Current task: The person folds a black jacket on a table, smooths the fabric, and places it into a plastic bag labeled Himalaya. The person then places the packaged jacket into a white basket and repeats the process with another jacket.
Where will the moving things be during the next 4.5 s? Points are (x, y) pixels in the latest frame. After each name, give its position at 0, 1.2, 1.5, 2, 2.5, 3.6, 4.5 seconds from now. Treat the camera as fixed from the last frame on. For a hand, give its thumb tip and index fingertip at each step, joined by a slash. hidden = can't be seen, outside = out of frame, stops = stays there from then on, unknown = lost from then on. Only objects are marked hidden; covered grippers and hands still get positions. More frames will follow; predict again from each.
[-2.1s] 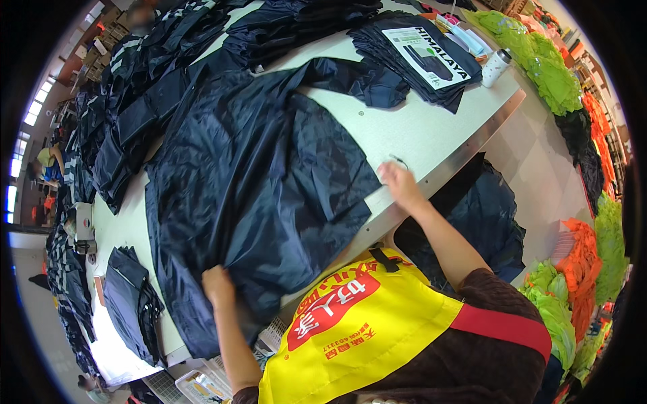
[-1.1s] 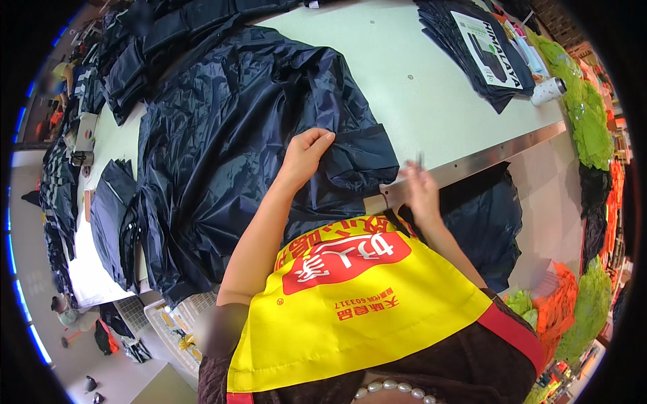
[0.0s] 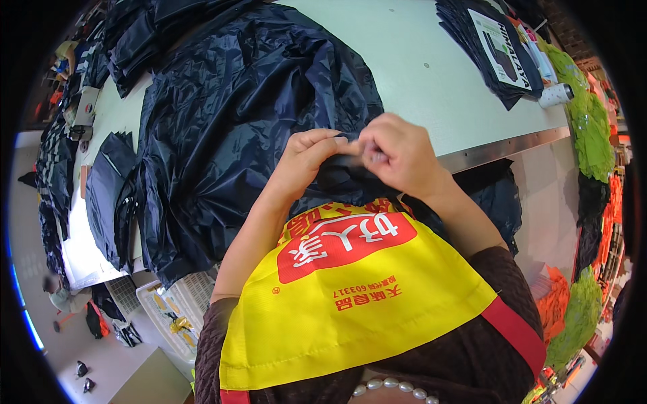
black jacket: (253, 131) (260, 134) (262, 118) (254, 106) (223, 114) (204, 162) (237, 380)
small pink thread snips: (372, 154) (400, 93) (466, 81) (478, 90) stops
left hand: (339, 142)/(348, 147) (340, 154)/(350, 150) (344, 188)/(343, 170) (274, 152)/(272, 144) (284, 147)/(279, 150) (267, 147)/(245, 115) (171, 401)/(171, 398)
right hand: (361, 152)/(366, 145) (405, 101)/(400, 102) (459, 84)/(467, 78) (334, 190)/(325, 158) (319, 157)/(315, 150) (310, 297)/(302, 298) (297, 386)/(301, 346)

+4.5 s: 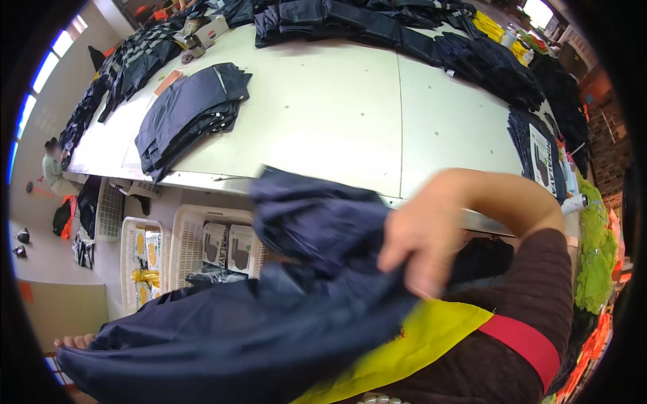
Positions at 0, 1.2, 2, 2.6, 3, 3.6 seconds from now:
black jacket: (273, 313) (375, 118) (367, 116) (366, 141) (367, 138) (376, 132)
left hand: (115, 317)/(115, 314) (247, 164)/(225, 162) (315, 147)/(336, 126) (341, 182)/(341, 176) (377, 181)/(376, 168) (412, 148)/(413, 152)
right hand: (409, 291)/(401, 269) (487, 169)/(502, 165) (425, 166)/(408, 144) (381, 162)/(393, 164) (394, 142)/(407, 150) (443, 154)/(437, 150)

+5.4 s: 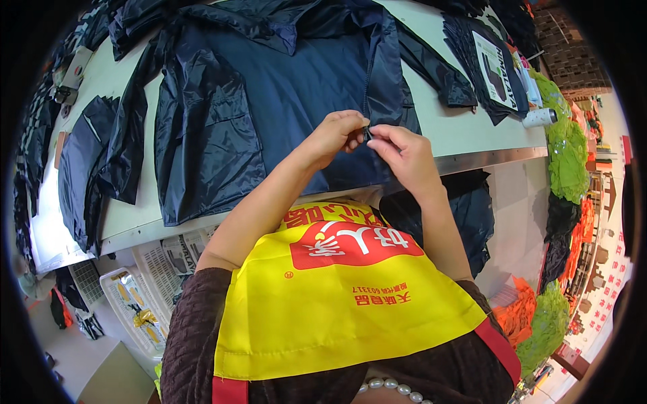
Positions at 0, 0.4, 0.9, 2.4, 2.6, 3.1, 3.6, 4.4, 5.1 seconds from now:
black jacket: (288, 111) (288, 108) (273, 107) (247, 104) (260, 96) (280, 101) (281, 99) (289, 79) (283, 75)
left hand: (367, 119)/(363, 128) (367, 114)/(367, 122) (362, 109)/(353, 114) (249, 133)/(265, 132) (281, 127)/(291, 130) (305, 134)/(314, 134) (314, 131)/(318, 130) (315, 140)/(320, 148) (293, 138)/(297, 144)
right hand: (374, 143)/(377, 131) (365, 162)/(365, 157) (370, 121)/(357, 128) (278, 125)/(279, 119) (295, 125)/(295, 122) (327, 136)/(322, 137) (333, 133)/(325, 130) (329, 157)/(328, 165) (309, 145)/(313, 131)

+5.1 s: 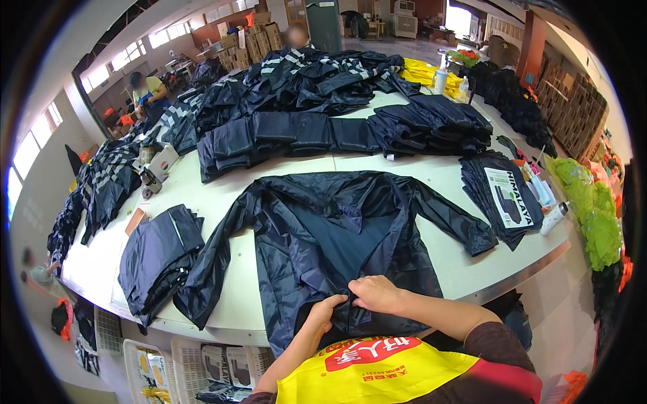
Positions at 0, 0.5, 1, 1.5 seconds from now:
black jacket: (339, 247) (344, 248) (319, 257) (320, 279)
left hand: (343, 294)/(346, 299) (345, 303)/(342, 310) (284, 302)/(273, 307) (248, 282)/(240, 273)
right hand: (355, 300)/(358, 291) (347, 280)/(351, 277) (458, 234)/(456, 221) (442, 288)/(445, 278)

